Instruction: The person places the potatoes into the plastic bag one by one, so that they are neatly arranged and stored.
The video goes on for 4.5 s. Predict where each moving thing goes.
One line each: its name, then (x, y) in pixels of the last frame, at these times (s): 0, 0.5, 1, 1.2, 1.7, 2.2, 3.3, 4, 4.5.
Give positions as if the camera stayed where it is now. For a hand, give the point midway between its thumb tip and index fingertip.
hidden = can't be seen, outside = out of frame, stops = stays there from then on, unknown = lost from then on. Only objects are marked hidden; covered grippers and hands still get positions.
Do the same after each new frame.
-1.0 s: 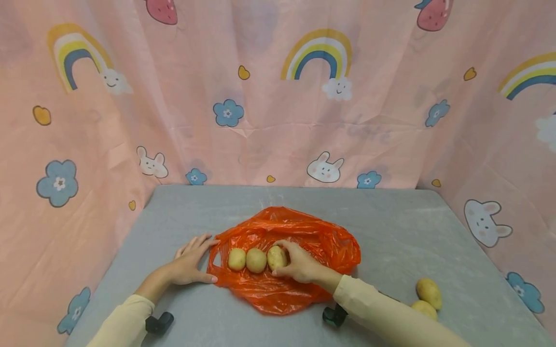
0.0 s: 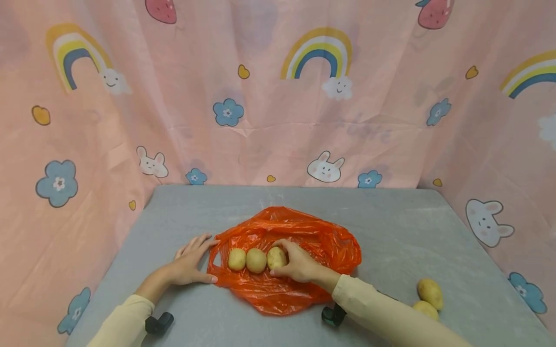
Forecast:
right hand: (279, 259) (279, 259) (280, 257) (281, 256) (284, 252) (294, 247) (368, 248) (400, 253) (422, 260)

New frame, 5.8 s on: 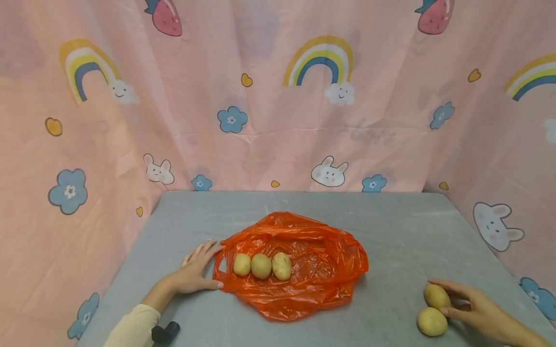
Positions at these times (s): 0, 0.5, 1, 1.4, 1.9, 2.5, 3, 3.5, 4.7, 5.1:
oval yellow potato: (438, 298) (440, 299) (443, 298) (444, 299) (445, 298) (441, 283) (425, 265) (399, 257) (335, 254) (319, 258)
right hand: (436, 291) (441, 290) (444, 292) (446, 292) (445, 294) (444, 280) (426, 264) (403, 254) (339, 254) (323, 257)

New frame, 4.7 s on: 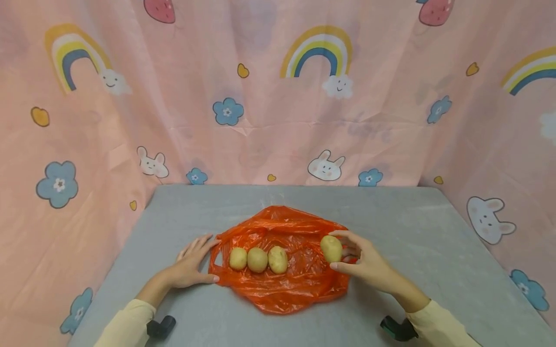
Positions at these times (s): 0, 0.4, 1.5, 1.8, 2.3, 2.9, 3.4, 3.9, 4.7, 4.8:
oval yellow potato: (331, 249) (315, 253) (297, 256) stops
right hand: (335, 249) (320, 252) (302, 255) (302, 255) (301, 256) (302, 256) (301, 256) (301, 256) (316, 247) (326, 247)

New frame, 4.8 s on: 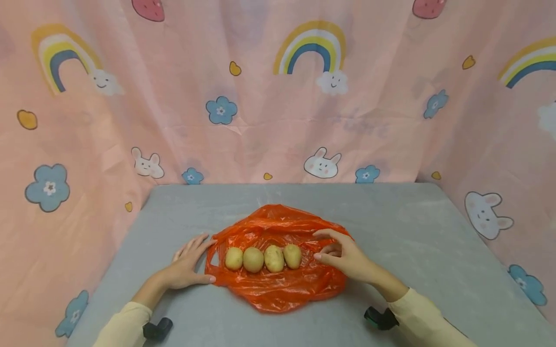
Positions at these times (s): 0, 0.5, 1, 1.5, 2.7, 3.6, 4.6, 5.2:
round yellow potato: (422, 309) (422, 309) (422, 309) (422, 309) (421, 311) (419, 307) (405, 283) (388, 272)
right hand: (321, 245) (354, 248) (382, 254) (404, 267) (425, 304) (416, 300) (406, 279) (389, 268)

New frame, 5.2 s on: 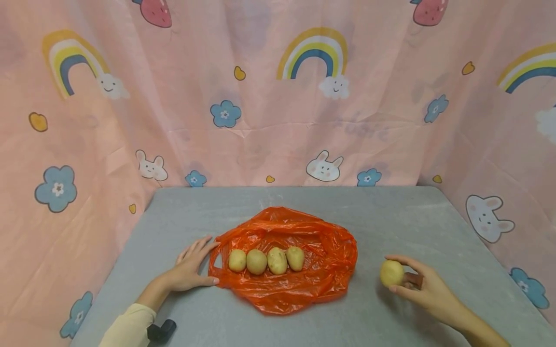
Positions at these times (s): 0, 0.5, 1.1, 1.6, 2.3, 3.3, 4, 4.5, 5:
round yellow potato: (392, 273) (369, 263) (338, 250) (328, 246) (318, 247) (316, 252) stops
right hand: (392, 269) (372, 259) (344, 247) (333, 243) (324, 244) (322, 249) (320, 249) stops

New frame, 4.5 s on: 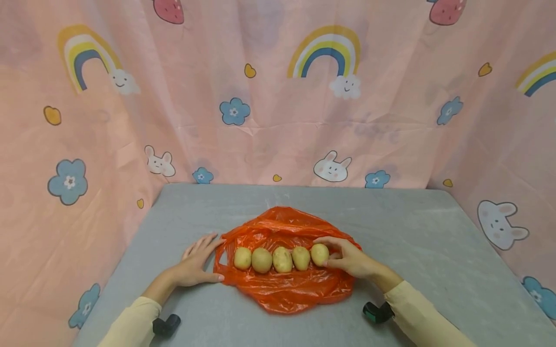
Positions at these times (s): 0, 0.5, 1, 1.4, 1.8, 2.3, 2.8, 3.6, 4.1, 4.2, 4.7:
right hand: (325, 252) (323, 255) (322, 254) (322, 254) (322, 255) (322, 255) (322, 256) (324, 252) (327, 252) (329, 251) (337, 250)

